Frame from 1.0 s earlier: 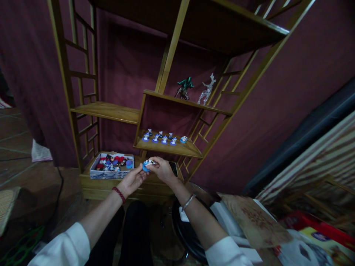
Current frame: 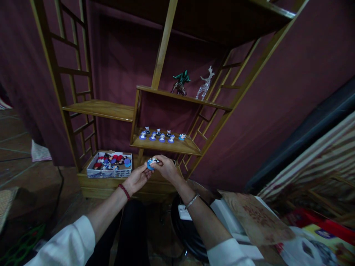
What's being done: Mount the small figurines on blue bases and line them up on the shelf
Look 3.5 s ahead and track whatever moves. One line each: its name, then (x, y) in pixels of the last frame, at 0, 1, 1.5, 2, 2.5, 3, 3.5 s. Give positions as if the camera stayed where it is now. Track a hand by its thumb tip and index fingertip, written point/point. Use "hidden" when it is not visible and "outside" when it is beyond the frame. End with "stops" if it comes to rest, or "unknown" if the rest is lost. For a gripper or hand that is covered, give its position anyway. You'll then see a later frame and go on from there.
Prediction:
cartoon figurine on light blue base: (152, 163) (159, 162) (166, 157) (172, 155) (181, 150) (187, 145) hidden
left hand: (148, 163)/(151, 164) (155, 162)/(159, 163) (161, 159)/(164, 158) (168, 156)/(170, 157) (178, 154)/(180, 152) (179, 153)/(184, 147) (181, 152)/(185, 146)
right hand: (151, 165)/(151, 161) (159, 164)/(158, 160) (165, 162)/(166, 153) (170, 160)/(171, 153) (178, 154)/(181, 148) (184, 147)/(188, 141) unknown

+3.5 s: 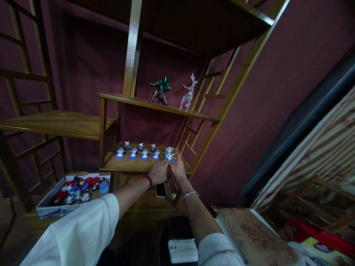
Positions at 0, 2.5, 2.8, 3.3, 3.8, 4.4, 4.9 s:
left hand: (166, 171)/(170, 163) (174, 173)/(172, 162) stops

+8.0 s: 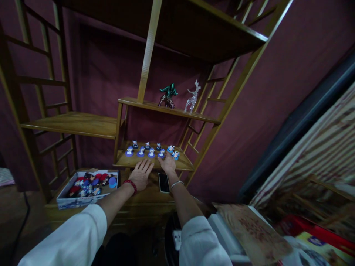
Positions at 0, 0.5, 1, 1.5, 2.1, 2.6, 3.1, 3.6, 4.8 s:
left hand: (149, 181)/(153, 164) (146, 180)/(153, 164) (146, 182)/(153, 164) (146, 184)/(153, 165) (146, 182)/(152, 165) (147, 180)/(152, 165) (148, 177)/(152, 165) (147, 182)/(152, 165) (110, 202)/(116, 194)
right hand: (160, 157)/(165, 153) (159, 156)/(164, 153) (160, 155)/(165, 153) (159, 157)/(160, 155) (150, 156)/(153, 152) (150, 155)/(156, 149) (150, 155)/(155, 152) (152, 155)/(155, 153) (117, 198)/(112, 192)

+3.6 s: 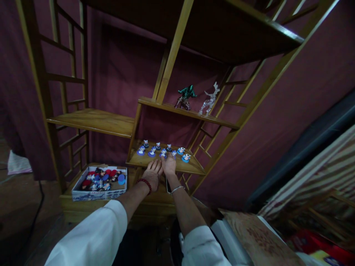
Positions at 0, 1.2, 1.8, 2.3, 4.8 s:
left hand: (158, 183)/(163, 166) (121, 199)/(127, 192) (103, 196)/(105, 190) (97, 197)/(106, 185) (100, 186)/(103, 188)
right hand: (163, 156)/(166, 154) (128, 196)/(124, 189) (111, 193)/(111, 187) (112, 193)/(109, 190) (112, 192)/(110, 194)

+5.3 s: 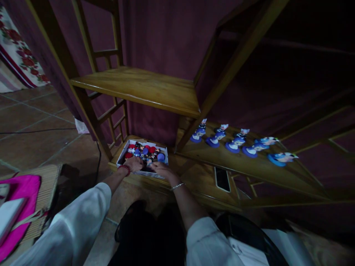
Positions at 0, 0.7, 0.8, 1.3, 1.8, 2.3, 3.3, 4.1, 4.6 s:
left hand: (141, 166)/(143, 168) (144, 165)/(143, 168) (144, 165)/(144, 167) (143, 165)/(143, 168) (143, 166)/(144, 169) (138, 159)/(139, 158) (134, 155)/(134, 148) (135, 150)/(137, 146) (146, 156)/(147, 154)
right hand: (150, 166)/(150, 171) (152, 169)/(150, 167) (152, 170)/(150, 167) (149, 168)/(148, 164) (150, 162)/(149, 160) (154, 162)/(153, 163) (154, 162)/(153, 165) (154, 162)/(153, 163) (153, 161)/(153, 155)

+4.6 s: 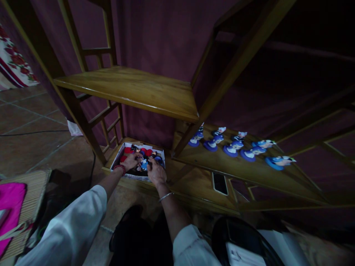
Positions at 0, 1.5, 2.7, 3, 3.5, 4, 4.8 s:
small white and purple figurine: (145, 163) (150, 162) (151, 162) (151, 162) (151, 162) (153, 170) (172, 211)
round purple-blue base: hidden hidden (138, 156) (138, 154) (140, 158) (143, 171) (154, 213)
left hand: (142, 159)/(143, 157) (144, 166)/(145, 159) (140, 158)/(142, 154) (137, 155)/(138, 155) (137, 159)/(139, 153) (143, 171)/(144, 165) (150, 219)/(152, 206)
right hand: (149, 166)/(149, 158) (150, 165)/(149, 160) (150, 165)/(150, 159) (150, 165)/(150, 159) (151, 164)/(151, 158) (153, 174)/(155, 165) (170, 221)/(172, 199)

